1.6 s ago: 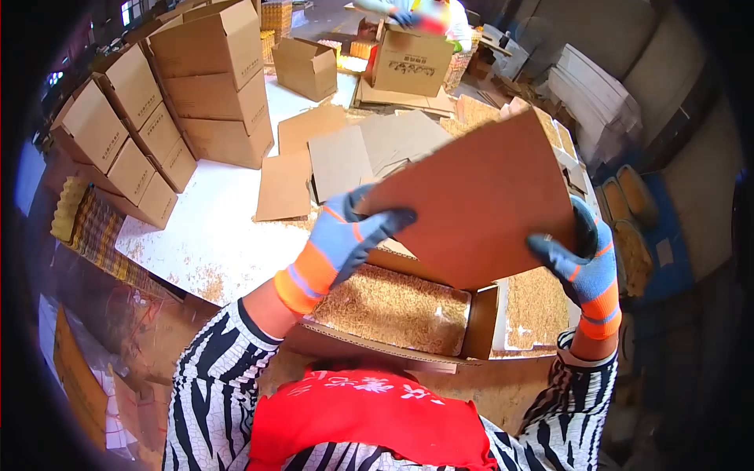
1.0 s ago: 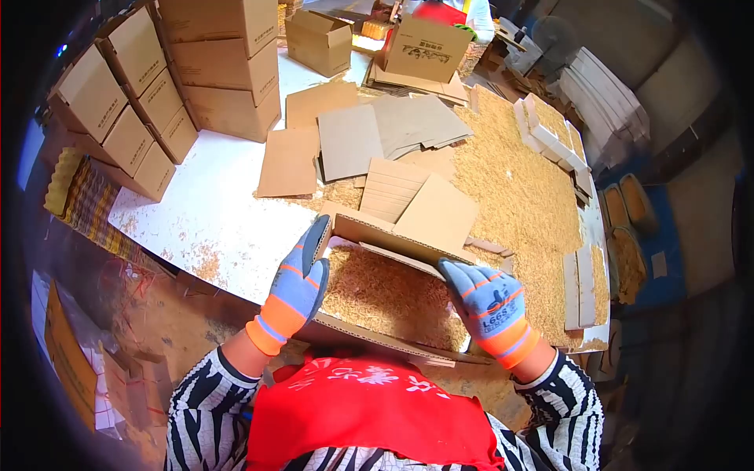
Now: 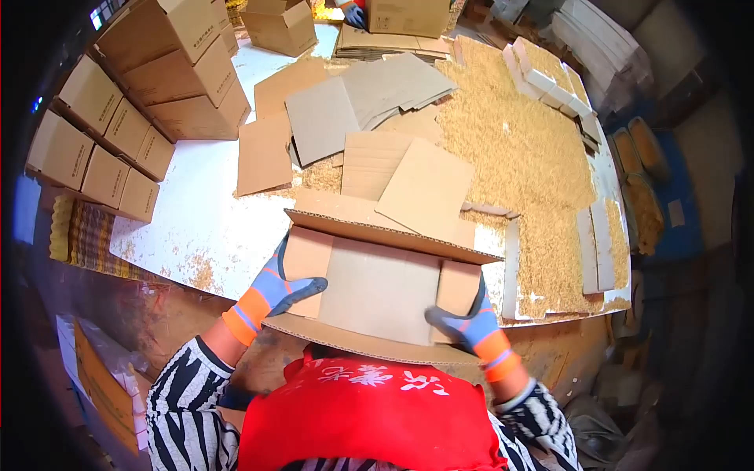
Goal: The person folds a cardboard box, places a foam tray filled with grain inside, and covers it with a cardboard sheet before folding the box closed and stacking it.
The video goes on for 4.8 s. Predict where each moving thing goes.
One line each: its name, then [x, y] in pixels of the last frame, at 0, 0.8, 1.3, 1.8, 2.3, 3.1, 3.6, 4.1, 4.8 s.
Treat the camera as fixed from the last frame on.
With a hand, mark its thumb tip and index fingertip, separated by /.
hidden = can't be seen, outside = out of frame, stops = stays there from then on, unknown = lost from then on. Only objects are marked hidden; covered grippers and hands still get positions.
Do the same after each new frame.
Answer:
brown cardboard box: [386, 286] [188, 239] [200, 223] [192, 222] stops
cardboard cover sheet: [379, 291] [182, 245] [198, 225] stops
brown cardboard box: hidden [296, 326] [296, 326] [370, 262] [503, 227] [471, 438] hidden outside [315, 388]
left hand: [325, 283]/[307, 233] [162, 260]/[170, 246] [172, 263]/[181, 250] [302, 268]/[279, 251] [326, 234]/[290, 200] [337, 296]/[232, 241] [297, 264]/[273, 244] [282, 347]/[334, 324] [370, 281]/[311, 227]
right hand: [454, 304]/[481, 263] [260, 241]/[292, 195] [240, 228]/[272, 203] [458, 277]/[467, 267] [500, 292]/[501, 269] [503, 313]/[497, 284] [561, 270]/[595, 228] [489, 322]/[473, 308] [510, 261]/[501, 245]

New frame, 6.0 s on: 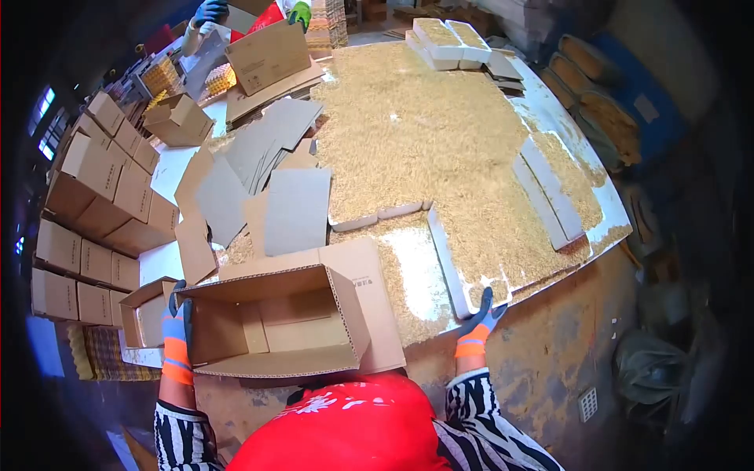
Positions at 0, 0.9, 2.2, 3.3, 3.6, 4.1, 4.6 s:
brown cardboard box: [273, 320] [264, 325] [275, 315] [235, 350] [224, 338] [224, 338] [207, 372]
foam tray of grain: [469, 253] [276, 319] [275, 320] hidden hidden hidden hidden
foam tray of grain: [556, 186] [556, 186] [564, 199] [284, 325] [231, 316] stops
left hand: [188, 303]/[184, 284] [178, 304]/[189, 287] [180, 298]/[189, 287] [183, 308]/[171, 285] [249, 368]/[248, 345] unknown
right hand: [489, 290]/[504, 290] [287, 342]/[316, 285] [573, 246]/[593, 233] [334, 351]/[347, 333] [333, 220]/[338, 222] unknown

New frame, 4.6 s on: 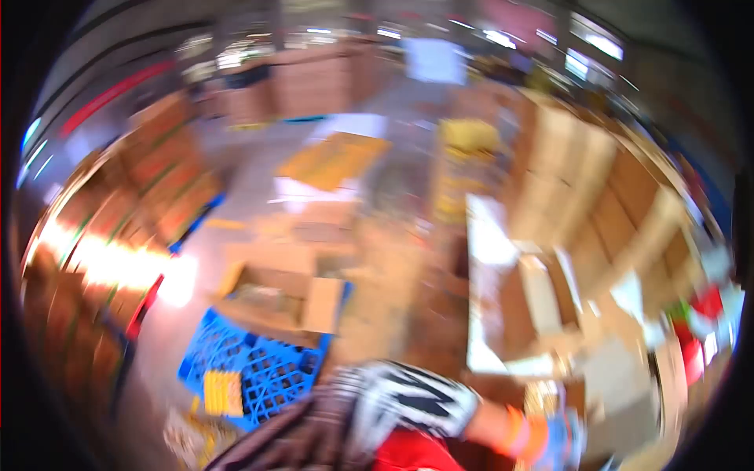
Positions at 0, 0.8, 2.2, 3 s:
brown cardboard box: [536, 406] [544, 445] [530, 452] [549, 444]
cardboard cover sheet: hidden [593, 421] [537, 443] [557, 469]
left hand: [577, 439]/[594, 421] [554, 388]/[580, 373] [536, 409]/[550, 395] [551, 367]/[557, 370]
right hand: [624, 453]/[628, 454] outside/[595, 455] outside outside

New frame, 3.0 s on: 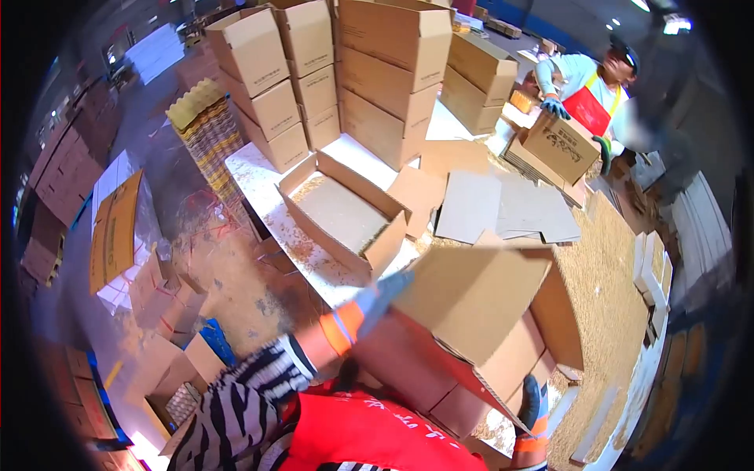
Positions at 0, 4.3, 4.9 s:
brown cardboard box: [477, 336] [341, 179] [341, 179]

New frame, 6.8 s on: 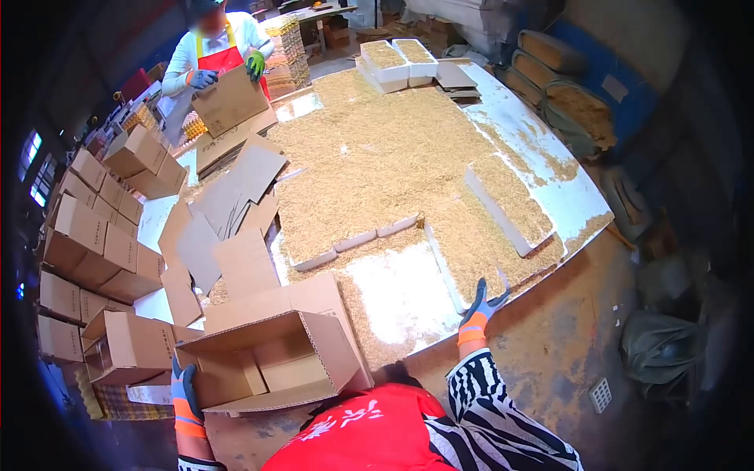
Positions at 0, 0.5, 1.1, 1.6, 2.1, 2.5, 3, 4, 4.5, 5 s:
brown cardboard box: [269, 357] [268, 355] [262, 405] [259, 402] [255, 366] [267, 358] [265, 356] [254, 408] [230, 373] [218, 362]
foam tray of grain: [463, 259] [457, 258] [270, 348] [254, 349] [266, 352] [274, 361] [274, 361] hidden hidden hidden
foam tray of grain: [509, 204] [509, 204] [509, 204] [509, 204] [509, 204] [509, 204] [495, 188] [255, 339] [275, 361] [275, 361]
left hand: [191, 370]/[183, 348] [199, 367]/[184, 342] [181, 361]/[184, 343] [173, 370]/[181, 351] [179, 365]/[184, 346] [181, 366]/[187, 354] [180, 363]/[184, 350] [173, 370]/[179, 350] [188, 374]/[162, 351] [212, 376]/[201, 361]
right hand: [479, 283]/[507, 289] [494, 296]/[497, 282] [320, 369]/[316, 333] [251, 367]/[264, 318] [296, 353]/[306, 318] [514, 231]/[532, 232] [526, 213]/[534, 217] [281, 360]/[285, 311] [281, 354]/[296, 340] [273, 267]/[274, 256]

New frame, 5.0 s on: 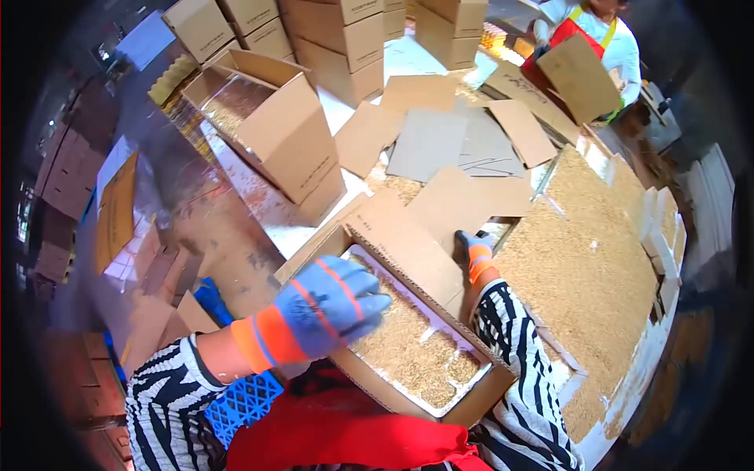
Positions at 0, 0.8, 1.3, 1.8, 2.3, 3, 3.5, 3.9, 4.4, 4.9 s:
brown cardboard box: [395, 324] [365, 316] [372, 326] [389, 333] [386, 345] [384, 337] [410, 335] [413, 338] [430, 344] [305, 29]
cardboard cover sheet: [454, 210] [283, 302] [320, 314] [336, 320] [379, 310] [370, 309] [383, 358] [412, 345] [434, 360] hidden
left hand: [365, 319]/[375, 297] [338, 256]/[351, 219] [336, 271]/[350, 226] [324, 291]/[345, 235] [314, 303]/[334, 248] [325, 281]/[340, 241] [351, 309]/[358, 254] [359, 305]/[361, 254] [336, 291]/[351, 272] outside
right hand: [459, 232]/[467, 225] [436, 396]/[422, 360] [406, 375]/[402, 341] [404, 378]/[404, 341] [417, 312]/[422, 293] [421, 351]/[424, 334] [455, 409]/[447, 377] [452, 373]/[496, 352] [481, 388]/[514, 358] [418, 196]/[456, 178]

